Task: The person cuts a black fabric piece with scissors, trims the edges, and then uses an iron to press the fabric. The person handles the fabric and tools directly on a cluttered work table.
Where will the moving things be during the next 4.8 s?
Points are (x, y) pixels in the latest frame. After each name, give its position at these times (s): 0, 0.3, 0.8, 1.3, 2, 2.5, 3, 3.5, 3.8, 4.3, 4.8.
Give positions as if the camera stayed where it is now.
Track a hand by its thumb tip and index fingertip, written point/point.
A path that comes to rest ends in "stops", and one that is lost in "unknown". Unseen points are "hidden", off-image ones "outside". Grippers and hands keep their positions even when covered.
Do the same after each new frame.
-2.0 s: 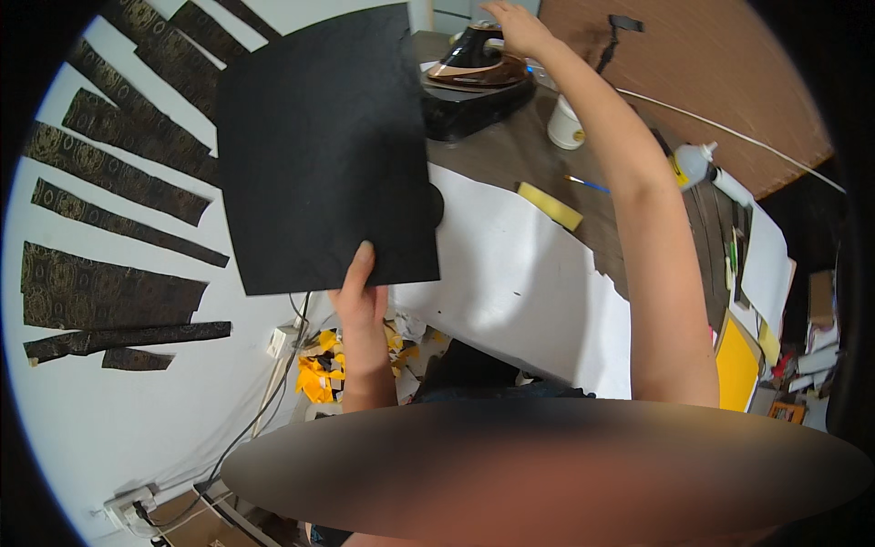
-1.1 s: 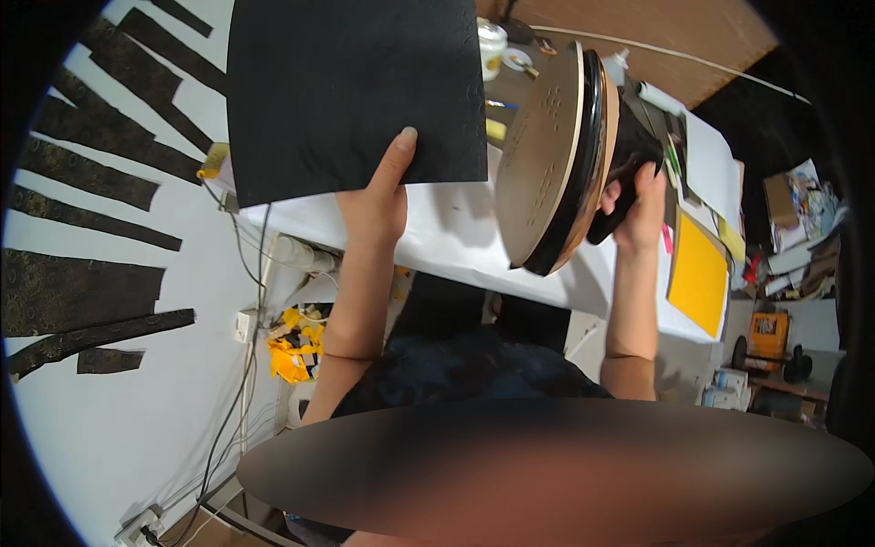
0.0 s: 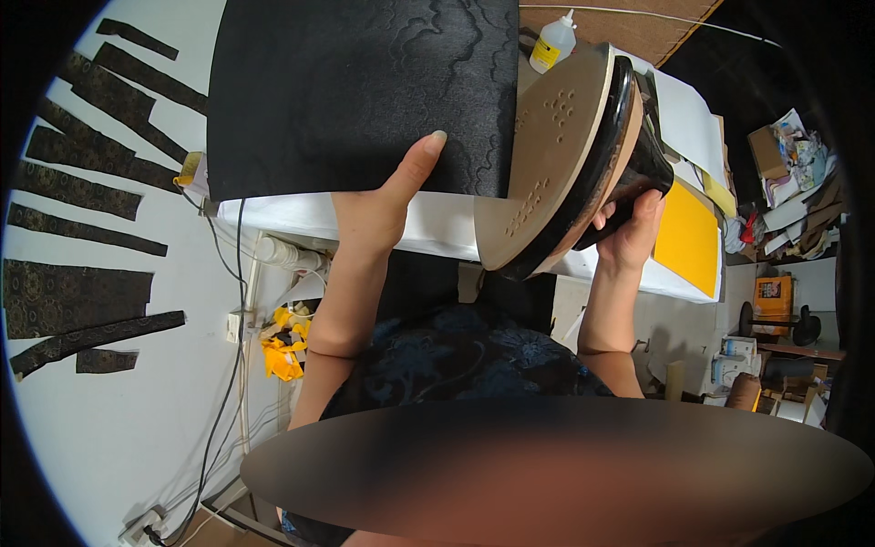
black embossed fabric sheet: (364, 82) (357, 81) (365, 71) (309, 103) (320, 107) (489, 98) (482, 86) (448, 56) (428, 47) (472, 90) (433, 53)
black and copper cordless iron: (577, 164) (572, 160) (584, 154) (620, 202) (620, 212) (651, 200) (648, 205) (642, 206) (629, 202) (643, 198) (646, 187)
left hand: (434, 153)/(387, 104) (429, 154)/(387, 106) (418, 132)/(379, 102) (407, 154)/(381, 130) (416, 148)/(390, 121) (466, 124)/(474, 108) (472, 127)/(479, 105) (470, 117)/(457, 76) (467, 119)/(460, 69) (452, 118)/(458, 90) (440, 116)/(426, 72)
right hand: (655, 193)/(630, 161) (648, 187)/(620, 160) (667, 201)/(635, 171) (640, 302)/(636, 234) (645, 307)/(661, 240) (684, 304)/(694, 234) (680, 303)/(691, 238) (674, 317)/(680, 236) (677, 298)/(664, 218) (683, 295)/(685, 212) (695, 286)/(678, 206)

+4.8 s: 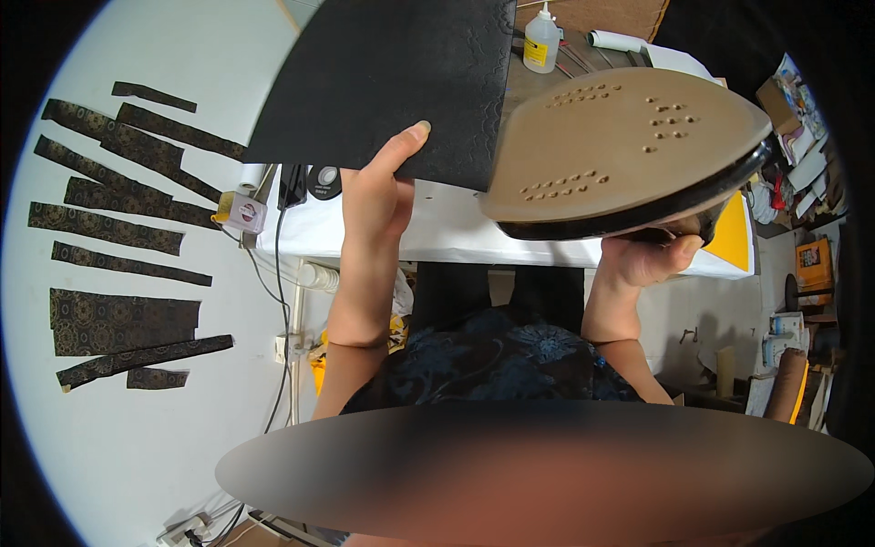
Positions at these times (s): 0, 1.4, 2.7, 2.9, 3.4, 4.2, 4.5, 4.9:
black embossed fabric sheet: (399, 79) (430, 128) (414, 113) (410, 115) (398, 121) hidden hidden hidden
black and copper cordless iron: (629, 157) (623, 119) (645, 195) (642, 196) (643, 193) (666, 190) (661, 183) (662, 195)
left hand: (417, 133)/(400, 96) (329, 225)/(342, 160) (439, 177)/(444, 156) (445, 181)/(445, 159) (436, 173)/(441, 150) unknown
right hand: (697, 249)/(670, 171) (611, 53)/(594, 59) (724, 231)/(704, 172) (725, 231)/(703, 173) (725, 243)/(710, 183) (707, 309)/(729, 239) (700, 294)/(719, 235) (692, 301)/(717, 232)

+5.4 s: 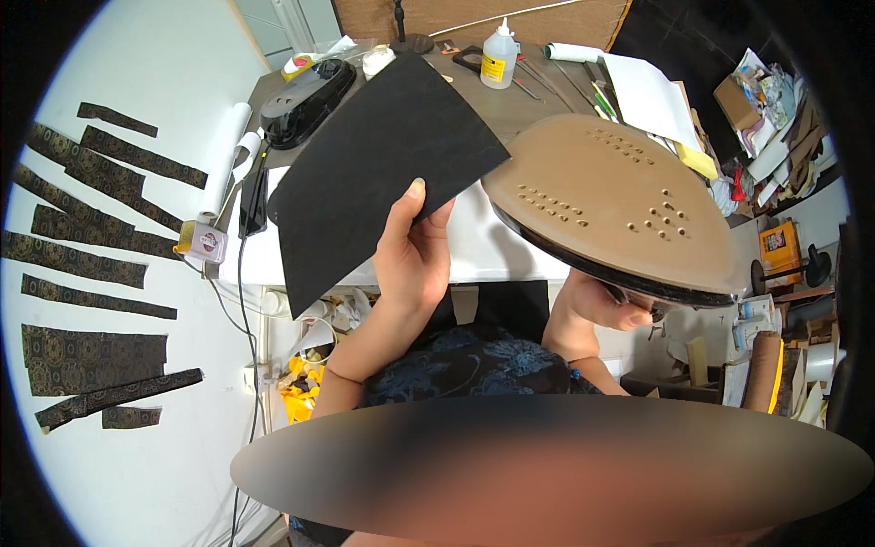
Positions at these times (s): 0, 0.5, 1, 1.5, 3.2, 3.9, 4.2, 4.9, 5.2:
black embossed fabric sheet: (380, 164) (387, 163) (380, 169) (307, 177) (397, 164) (288, 173) (295, 182) (292, 174) (307, 171)
black and copper cordless iron: (612, 212) (630, 216) (627, 217) (629, 215) (623, 214) (629, 220) (628, 215) (558, 191) (631, 207)
left hand: (405, 194)/(417, 181) (407, 193)/(418, 182) (410, 201)/(422, 188) (405, 215)/(417, 193) (405, 196)/(418, 178) (421, 235)/(413, 204) (400, 226)/(395, 195) (347, 211)/(347, 178) (377, 211)/(373, 180)
right hand: (654, 310)/(670, 231) (660, 320)/(672, 236) (666, 322)/(671, 233) (660, 336)/(670, 243) (659, 328)/(668, 235) (661, 326)/(672, 237) (662, 324)/(674, 230) (599, 244)/(626, 205) (675, 321)/(676, 238)

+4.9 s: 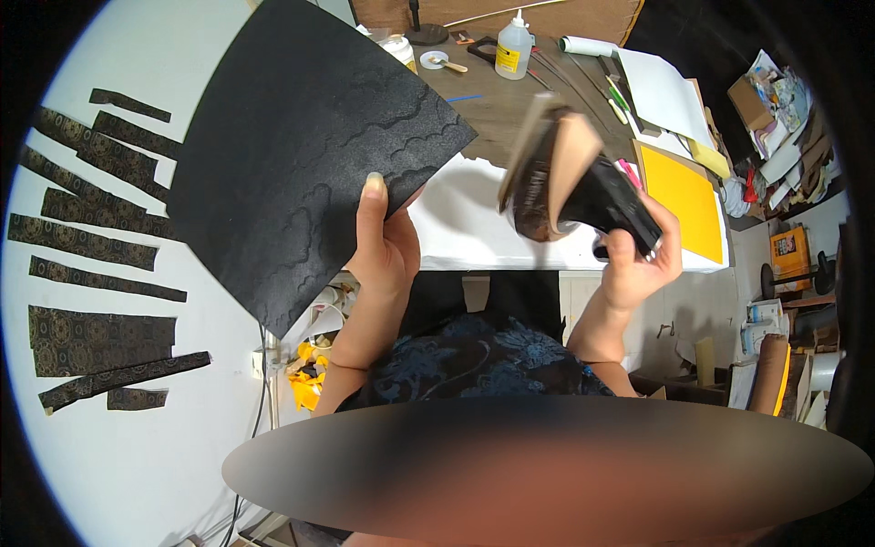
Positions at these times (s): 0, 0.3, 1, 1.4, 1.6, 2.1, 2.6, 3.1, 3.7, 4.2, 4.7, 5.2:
black embossed fabric sheet: (308, 153) (323, 151) (333, 151) (416, 141) (413, 142) (317, 154) (290, 153) (322, 129) (445, 147) (373, 129) (401, 113) (413, 116)
black and copper cordless iron: (571, 178) (644, 197) (638, 211) (646, 215) (646, 219) (641, 209) (601, 159) (591, 174) (558, 236) (529, 194) (637, 203) (621, 206)
left hand: (362, 191)/(362, 158) (392, 191)/(389, 161) (412, 197)/(409, 166) (425, 176)/(439, 157) (425, 177)/(441, 160) (409, 200)/(403, 171) (393, 194)/(375, 162) (365, 197)/(334, 153) (329, 186)/(365, 139) (390, 180)/(373, 142) (429, 157)/(401, 114) (449, 162)/(420, 117)
right hand: (612, 229)/(639, 193) (686, 310)/(688, 227) (684, 323)/(689, 236) (683, 325)/(692, 236) (683, 325)/(693, 235) (678, 326)/(695, 233) (644, 220)/(676, 171) (624, 169)/(639, 137) (528, 128)/(519, 137) (526, 159)/(530, 118) (711, 229)/(689, 180) (696, 242)/(676, 176)

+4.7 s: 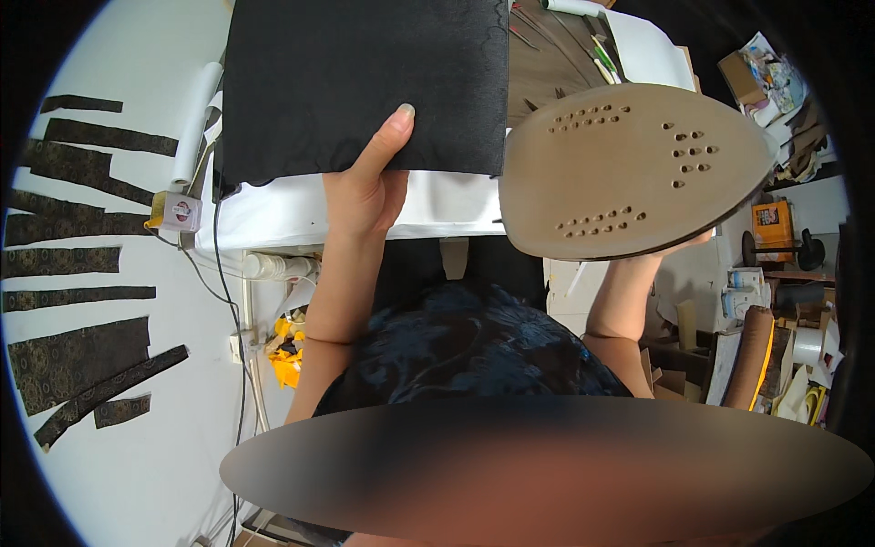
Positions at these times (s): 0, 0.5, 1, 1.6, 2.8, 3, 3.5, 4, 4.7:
black embossed fabric sheet: (366, 71) (382, 74) (365, 78) (344, 83) (411, 68) (405, 65) (356, 60) (268, 109) (253, 115)
black and copper cordless iron: (632, 171) (615, 173) (602, 174) (593, 163) (605, 150) (602, 151) (595, 151) (626, 157) (616, 180)
left hand: (402, 119)/(367, 73) (425, 125)/(390, 75) (420, 132)/(379, 83) (406, 132)/(363, 92) (392, 121)/(402, 90) (398, 123)/(402, 93) (401, 118)/(374, 68) (347, 123)/(314, 100) (372, 145)/(368, 110)
right hand: (713, 208)/(689, 152) (699, 222)/(677, 147) (691, 220)/(669, 150) (678, 217)/(655, 149) (705, 215)/(657, 154) (705, 210)/(650, 156) (697, 214)/(657, 154) (683, 279)/(684, 186) (668, 301)/(679, 201)

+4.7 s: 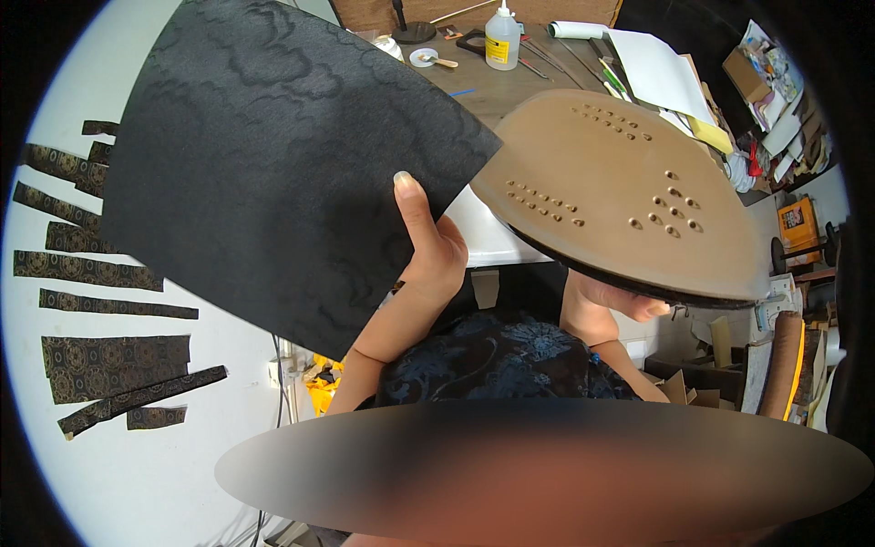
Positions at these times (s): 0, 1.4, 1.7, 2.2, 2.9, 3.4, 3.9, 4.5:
black embossed fabric sheet: (294, 157) (372, 89) (297, 148) (297, 154) (434, 110) (381, 99) (332, 130) (418, 153)
black and copper cordless iron: (622, 198) (630, 188) (633, 196) (619, 200) (632, 187) (613, 192) (641, 132) (545, 227)
left hand: (396, 183)/(391, 152) (396, 147)/(371, 108) (386, 182)/(352, 149) (410, 185)/(373, 156) (430, 154)/(427, 123) (419, 161)/(390, 113) (310, 237)/(284, 182) (262, 254)/(326, 161)
right hand: (676, 307)/(681, 209) (700, 299)/(688, 198) (681, 311)/(680, 208) (667, 317)/(674, 221) (701, 285)/(685, 196) (686, 268)/(677, 192) (715, 167)/(712, 134) (536, 114)/(528, 121)

